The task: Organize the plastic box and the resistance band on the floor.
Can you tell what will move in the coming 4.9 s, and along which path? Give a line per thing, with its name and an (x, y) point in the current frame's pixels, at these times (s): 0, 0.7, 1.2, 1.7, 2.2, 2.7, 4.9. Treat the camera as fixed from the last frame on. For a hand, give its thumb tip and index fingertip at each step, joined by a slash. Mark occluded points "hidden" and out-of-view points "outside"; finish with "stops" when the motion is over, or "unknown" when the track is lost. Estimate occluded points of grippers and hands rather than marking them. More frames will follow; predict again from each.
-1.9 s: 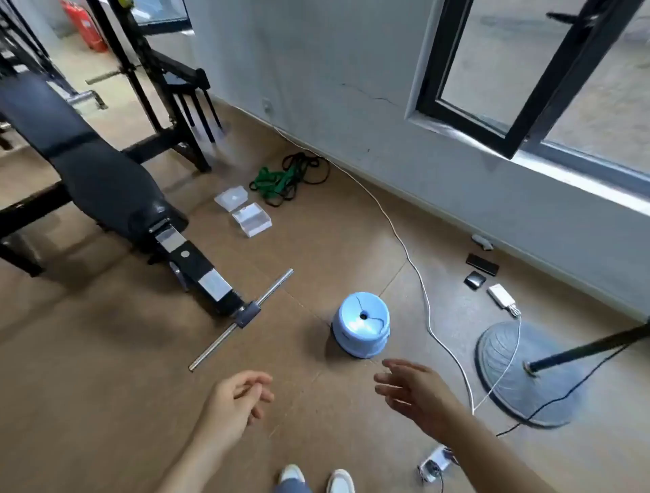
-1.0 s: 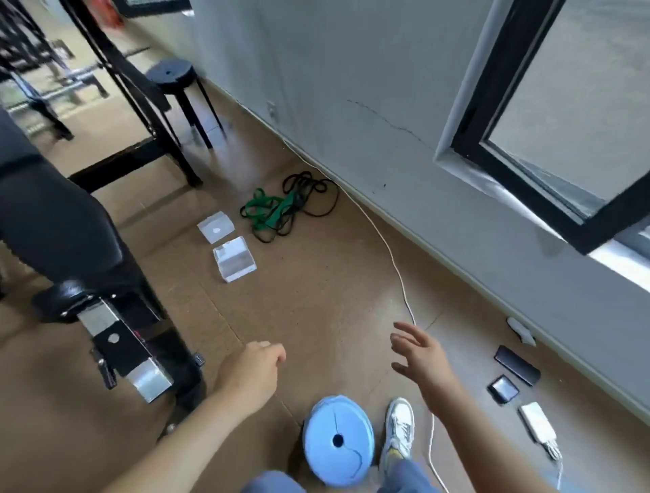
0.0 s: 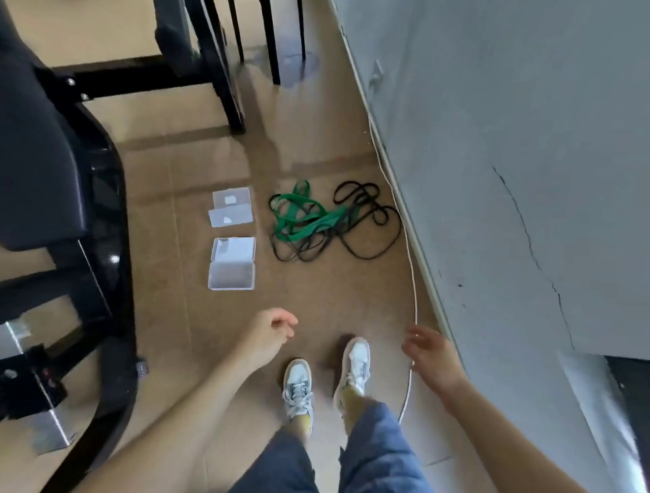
green resistance band: (305, 217) (305, 217) (305, 217) (312, 192) (362, 175) (343, 269) (296, 328)
black resistance band: (355, 222) (355, 222) (355, 222) (337, 204) (368, 215) (345, 294) (304, 358)
clear plastic box with white-lined lid: (233, 263) (233, 263) (233, 263) (233, 263) (233, 263) (233, 263) (295, 266)
left hand: (281, 328)/(296, 327) (295, 222)/(302, 217) (313, 247)/(308, 219) (313, 202)/(310, 192) (355, 179)/(358, 168) (319, 283)/(327, 264) (226, 226)/(221, 209)
right hand: (403, 348)/(401, 334) (355, 220)/(354, 193) (332, 236)/(327, 207) (332, 202)/(331, 199) (374, 188)/(374, 176) (363, 284)/(363, 271) (280, 285)/(288, 276)

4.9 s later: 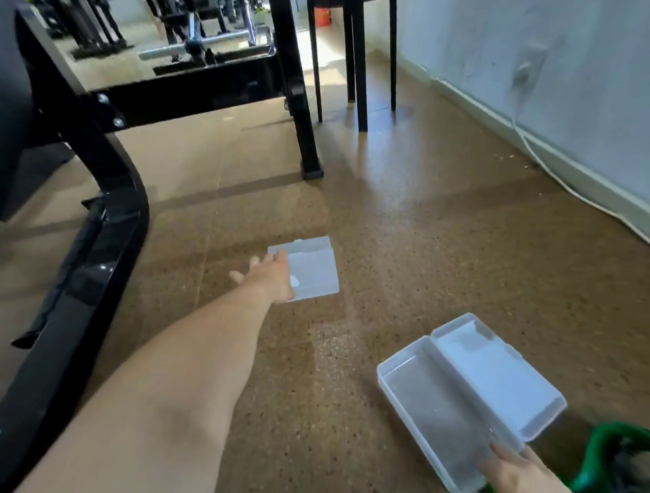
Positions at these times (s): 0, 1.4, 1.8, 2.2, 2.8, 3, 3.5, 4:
clear plastic box with label: (307, 268) outside outside hidden hidden hidden outside outside
clear plastic box with white-lined lid: (467, 396) outside outside outside stops
left hand: (285, 290)/(279, 258) outside outside outside unknown

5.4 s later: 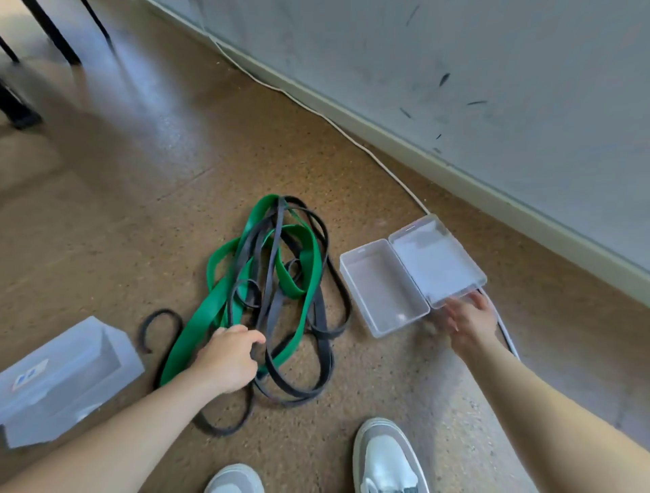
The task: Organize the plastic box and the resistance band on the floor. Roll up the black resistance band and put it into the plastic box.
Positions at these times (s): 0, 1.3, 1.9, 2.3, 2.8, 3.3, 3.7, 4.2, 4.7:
green resistance band: (244, 285) (244, 285) (244, 285) (244, 285) (244, 285) (244, 285) (231, 289) outside outside
black resistance band: (279, 300) (279, 300) (279, 300) (279, 300) (279, 300) (279, 300) (272, 318) outside outside
clear plastic box with white-lined lid: (411, 274) (391, 261) (403, 261) (400, 257) (423, 245) (412, 273) stops
left hand: (248, 355)/(266, 334) (278, 341)/(288, 304) (358, 279)/(356, 238) (365, 275)/(365, 240) (385, 237)/(380, 184) (189, 392)/(202, 344) (170, 342)/(182, 325) unknown
right hand: (444, 298)/(455, 288) (413, 291)/(435, 272) (435, 283)/(451, 251) (435, 287)/(443, 262) (436, 251)/(467, 203) (290, 393)/(277, 324) (305, 365)/(304, 331) unknown

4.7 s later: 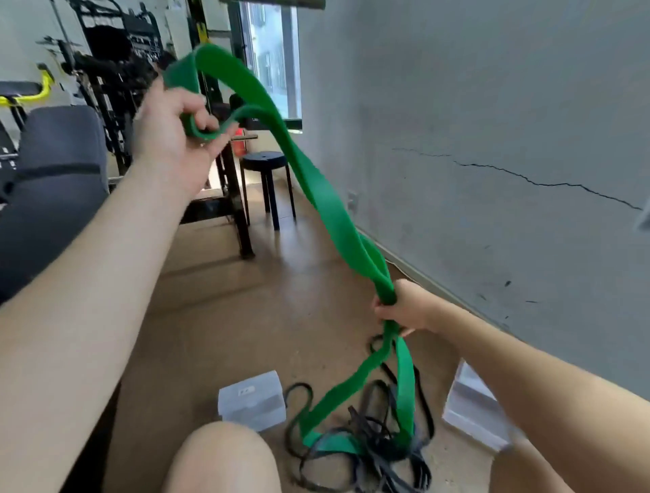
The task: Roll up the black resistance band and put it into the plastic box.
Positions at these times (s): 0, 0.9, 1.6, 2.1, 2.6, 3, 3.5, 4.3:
green resistance band: (350, 239) (331, 276) (347, 290) (342, 287) (319, 377) (300, 382) (280, 385) (263, 385)
black resistance band: (376, 437) (376, 437) (376, 437) (376, 437) (376, 437) (374, 411) (373, 380) (407, 363)
left hand: (211, 109)/(198, 80) (321, 313)/(322, 325) (320, 284)/(299, 248) (308, 359)/(298, 340) (348, 336)/(325, 344) (328, 335)/(317, 332) (275, 338)/(259, 348) (262, 302)/(271, 285)
right hand: (379, 313)/(376, 315) (359, 169)/(367, 166) (347, 182)/(352, 188) (328, 219)/(344, 226) (364, 419)/(355, 405) (342, 453)/(331, 399) (369, 353)/(377, 350) (404, 303)/(415, 306)

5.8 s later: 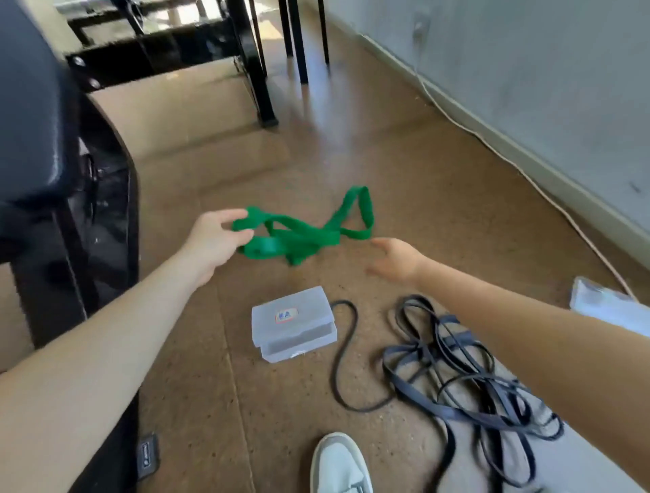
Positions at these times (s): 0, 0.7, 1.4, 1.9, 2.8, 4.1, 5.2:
green resistance band: (302, 234) (312, 265) stops
black resistance band: (457, 381) (433, 352) (560, 264) outside hidden hidden hidden
clear plastic box with label: (294, 323) (321, 313) hidden hidden hidden hidden hidden
left hand: (250, 235)/(248, 211) (304, 325)/(295, 279) (413, 399)/(408, 400) (614, 264)/(623, 224) unknown
right hand: (363, 266)/(370, 242) (442, 383)/(437, 333) (534, 249)/(566, 216) (639, 324)/(600, 245) outside outside outside

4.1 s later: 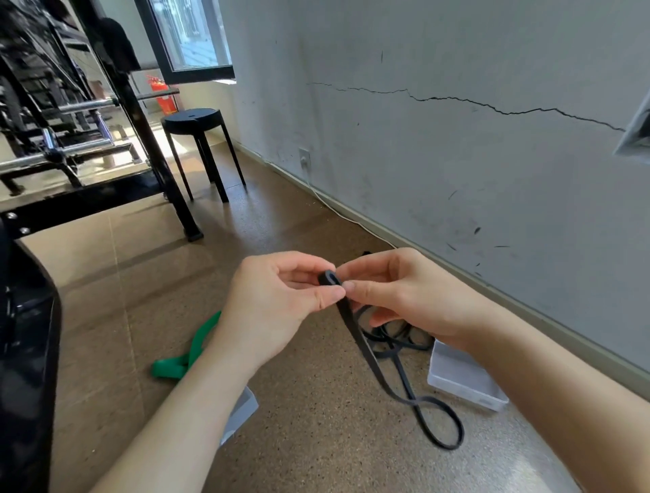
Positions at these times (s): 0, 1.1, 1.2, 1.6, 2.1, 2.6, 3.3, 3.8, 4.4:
black resistance band: (371, 341) (364, 338) (364, 340) (362, 337) (373, 335) (369, 330) (365, 339) (359, 325) (367, 334)
left hand: (344, 294)/(338, 269) (333, 279)/(328, 267) (337, 283)/(330, 270) (324, 270)/(327, 257) (323, 267)/(328, 259) (349, 292)/(345, 274) (328, 317)/(359, 268) (354, 290)/(350, 272) (336, 291)/(337, 292)
right hand: (340, 287)/(330, 284) (337, 271)/(334, 283) (338, 273)/(333, 286) (329, 283)/(328, 283) (335, 268)/(336, 275) (346, 286)/(335, 265) (323, 308)/(335, 273) (345, 283)/(358, 253) (337, 284)/(347, 271)

